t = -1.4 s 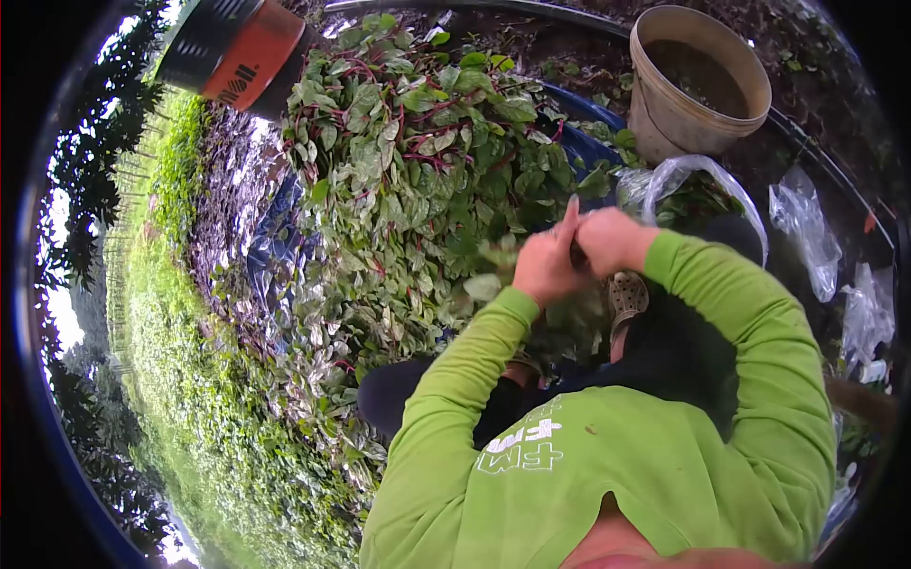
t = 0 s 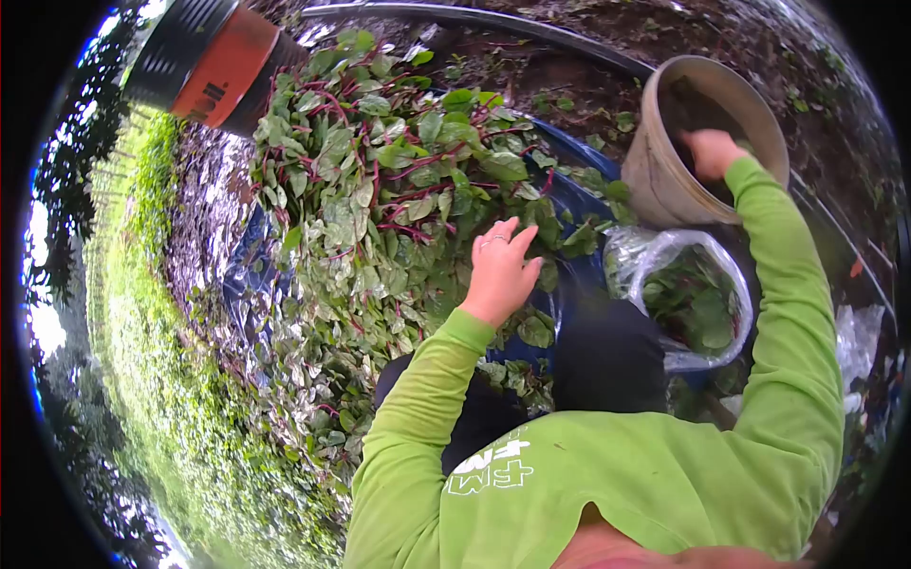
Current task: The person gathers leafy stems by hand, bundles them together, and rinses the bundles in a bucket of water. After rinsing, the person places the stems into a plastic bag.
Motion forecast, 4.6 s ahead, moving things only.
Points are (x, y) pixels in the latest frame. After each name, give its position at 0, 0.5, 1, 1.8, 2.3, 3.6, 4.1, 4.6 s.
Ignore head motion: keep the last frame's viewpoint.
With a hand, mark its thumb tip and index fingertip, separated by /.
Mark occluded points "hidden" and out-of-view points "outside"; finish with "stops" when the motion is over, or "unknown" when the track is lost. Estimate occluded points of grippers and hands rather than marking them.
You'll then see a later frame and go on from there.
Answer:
small bundle of leafy stems: (689, 135) hidden hidden (639, 260) (643, 293) (653, 319) hidden hidden
clear plastic bag of greens: (680, 299) hidden hidden (635, 297) (632, 289) (644, 303) (652, 288) (681, 276)

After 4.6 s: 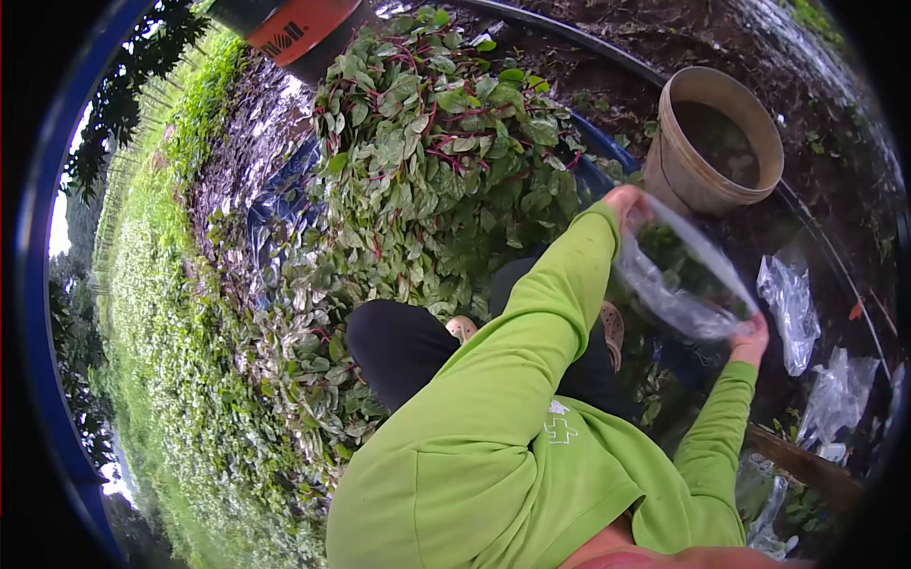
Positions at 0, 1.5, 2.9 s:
large heap of red-stemmed greens: (438, 117) (427, 132) (449, 158)
left hand: (644, 196)/(648, 205) (378, 135)/(372, 144) (391, 143)/(390, 144)
right hand: (761, 311)/(758, 303) (447, 69)/(458, 81) (449, 116)/(447, 121)

